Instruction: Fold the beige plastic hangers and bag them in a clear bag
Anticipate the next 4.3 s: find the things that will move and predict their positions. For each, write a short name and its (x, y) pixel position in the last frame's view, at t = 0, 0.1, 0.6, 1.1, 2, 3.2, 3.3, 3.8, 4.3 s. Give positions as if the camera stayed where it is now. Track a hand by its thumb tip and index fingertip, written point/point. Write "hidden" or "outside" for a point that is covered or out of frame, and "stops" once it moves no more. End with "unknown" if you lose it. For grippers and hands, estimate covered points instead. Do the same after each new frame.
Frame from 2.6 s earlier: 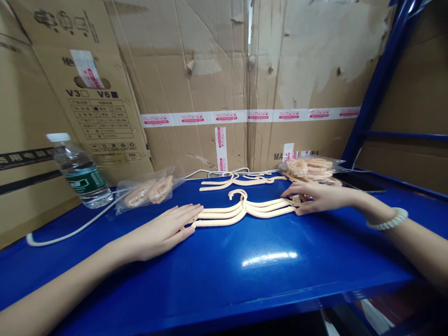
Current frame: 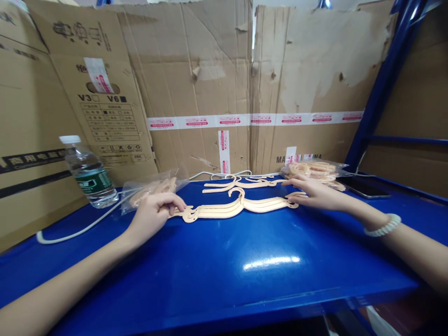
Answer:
beige hanger end piece: hidden hidden hidden hidden (264, 179) (196, 236) (199, 235) (188, 199) (164, 198)
left hand: (168, 211)/(181, 212) (167, 213)/(178, 219) (165, 218)/(165, 226) (185, 254)/(177, 268) (203, 246)/(212, 252) (207, 226)/(215, 224) (212, 235)/(217, 229) (199, 203)/(193, 213) (189, 197)/(185, 202)
right hand: (287, 198)/(279, 185) (287, 198)/(279, 186) (288, 198)/(282, 181) (287, 193)/(280, 181) (264, 180)/(267, 178) (208, 230)/(212, 227) (209, 231)/(213, 229) (252, 185)/(251, 184) (254, 184)/(258, 183)

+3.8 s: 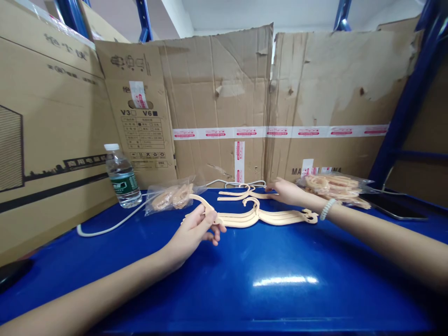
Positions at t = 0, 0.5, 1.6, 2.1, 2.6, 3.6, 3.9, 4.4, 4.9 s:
beige plastic folding hanger: (249, 193) (250, 186) (256, 212) (264, 206) (264, 194) (259, 220) (260, 220) (261, 216) (262, 216)
beige hanger end piece: (206, 205) (185, 202) (197, 208) (190, 206) (190, 214) (196, 220) (196, 218) (200, 215) (202, 217)
left hand: (221, 210)/(214, 219) (212, 204)/(206, 208) (219, 220)/(205, 223) (216, 217)/(206, 218) (229, 260)/(231, 268) (226, 252)/(231, 244) (227, 252)/(232, 225) (228, 248)/(233, 221) (227, 249)/(239, 231)
right hand: (267, 195)/(266, 195) (270, 195)/(274, 194) (290, 221)/(290, 220) (285, 225)/(286, 225) (287, 217)/(285, 215) (287, 224)/(279, 218) (280, 230)/(272, 209) (280, 222)/(272, 205) (280, 220)/(272, 202)

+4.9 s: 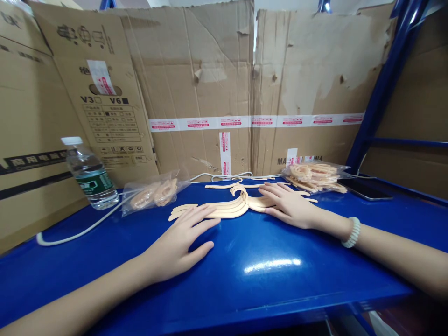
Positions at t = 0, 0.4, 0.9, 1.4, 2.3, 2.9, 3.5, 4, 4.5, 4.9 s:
left hand: (210, 244)/(223, 224) (211, 252)/(223, 259) (191, 239)/(217, 249) (189, 244)/(217, 251) (195, 244)/(217, 254) (196, 246)/(217, 254) (197, 246)/(218, 255) (208, 253)/(229, 255) (211, 254)/(234, 251) (211, 252)/(234, 250)
right hand: (265, 210)/(257, 193) (267, 227)/(275, 231) (275, 227)/(286, 230) (280, 242)/(308, 237) (342, 257)/(359, 274) (341, 258)/(340, 258) unknown

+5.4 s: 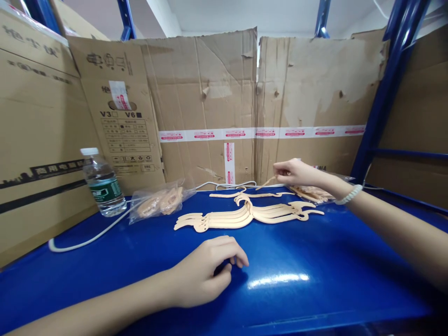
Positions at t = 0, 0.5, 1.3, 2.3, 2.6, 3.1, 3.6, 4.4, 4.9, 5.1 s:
beige plastic folding hanger: (242, 193) (242, 193) (242, 190) (258, 190) (266, 196) (267, 203) (252, 216) (258, 190) (253, 222) (254, 222)
beige hanger end piece: (271, 179) (220, 230) (195, 207) (180, 203) (189, 203) (193, 207) (189, 210) (180, 215) (190, 226) (190, 226)
left hand: (224, 269)/(247, 272) (238, 227)/(238, 229) (219, 210)/(212, 218) (205, 208)/(200, 213) (206, 212)/(202, 215) (211, 217)/(206, 220) (210, 225)/(203, 225) (213, 222)/(210, 223) (235, 288)/(248, 262) (236, 285)/(244, 250)
right hand: (278, 179)/(284, 179) (239, 236)/(243, 239) (256, 192)/(257, 193) (285, 208)/(275, 201) (285, 210)/(282, 210) (287, 213)/(282, 212) (283, 224)/(278, 224) (281, 212)/(278, 210) (281, 225)/(280, 227) (281, 226)/(282, 230)

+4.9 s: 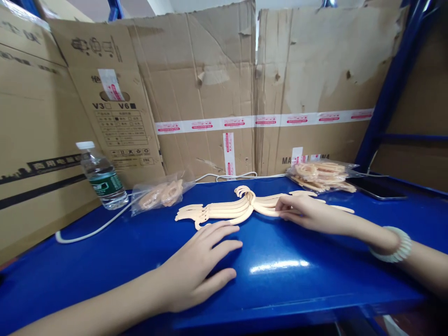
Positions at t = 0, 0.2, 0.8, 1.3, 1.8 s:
bunch of beige plastic hangers: (251, 203) (251, 203) (250, 202) (240, 191) (240, 185)
beige plastic folding hanger: (252, 208) (252, 208) (251, 207) (241, 194) (240, 188)
beige plastic folding hanger: (253, 211) (254, 211) (253, 211) (242, 196) (241, 191)
beige hanger end piece: (188, 217) (188, 217) (184, 216) (185, 201) (188, 197)
left hand: (234, 274)/(247, 249) (235, 271)/(243, 238) (231, 259)/(224, 215) (224, 224)/(220, 200) (224, 226)/(227, 203)
right hand: (281, 213)/(279, 215) (281, 215)/(282, 218) (266, 219)/(261, 197) (252, 198)/(250, 185) (255, 205)/(250, 185)

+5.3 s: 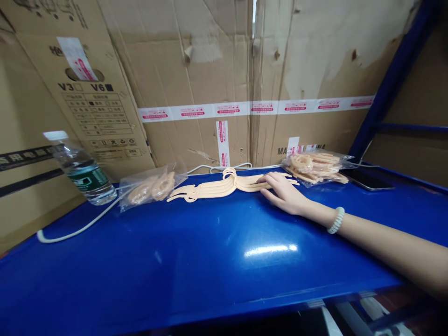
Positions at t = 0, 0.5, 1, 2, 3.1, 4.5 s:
beige plastic folding hanger: (236, 189) (235, 187) (235, 187) (234, 191) (236, 181) (228, 194)
right hand: (262, 191)/(257, 187) (277, 174)/(271, 163) (276, 187)/(268, 182) (271, 194)/(268, 194) (276, 196)/(282, 194) (281, 190)/(269, 191)

